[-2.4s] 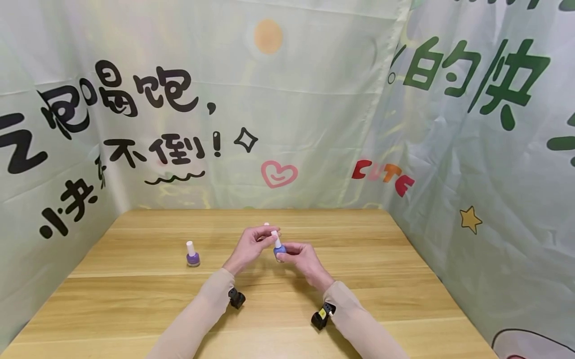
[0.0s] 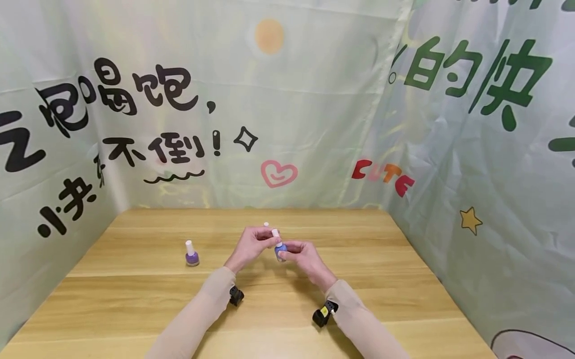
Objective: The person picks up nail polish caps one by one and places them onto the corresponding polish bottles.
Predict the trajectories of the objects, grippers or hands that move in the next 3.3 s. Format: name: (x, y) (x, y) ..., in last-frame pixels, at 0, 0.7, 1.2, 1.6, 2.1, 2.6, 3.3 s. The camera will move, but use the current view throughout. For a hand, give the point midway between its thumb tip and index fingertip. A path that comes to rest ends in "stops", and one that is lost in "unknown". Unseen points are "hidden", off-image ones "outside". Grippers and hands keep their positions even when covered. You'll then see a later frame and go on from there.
blue nail polish bottle: (280, 249) (279, 249) (277, 250) (277, 251) (287, 252) (302, 252) (316, 256)
white nail polish cap: (276, 234) (274, 235) (272, 235) (273, 236) (285, 238) (304, 239) (318, 246)
left hand: (284, 238) (284, 234) (280, 236) (281, 236) (275, 237) (267, 238) (264, 237)
right hand: (282, 250) (281, 249) (279, 251) (279, 252) (288, 254) (305, 254) (321, 257)

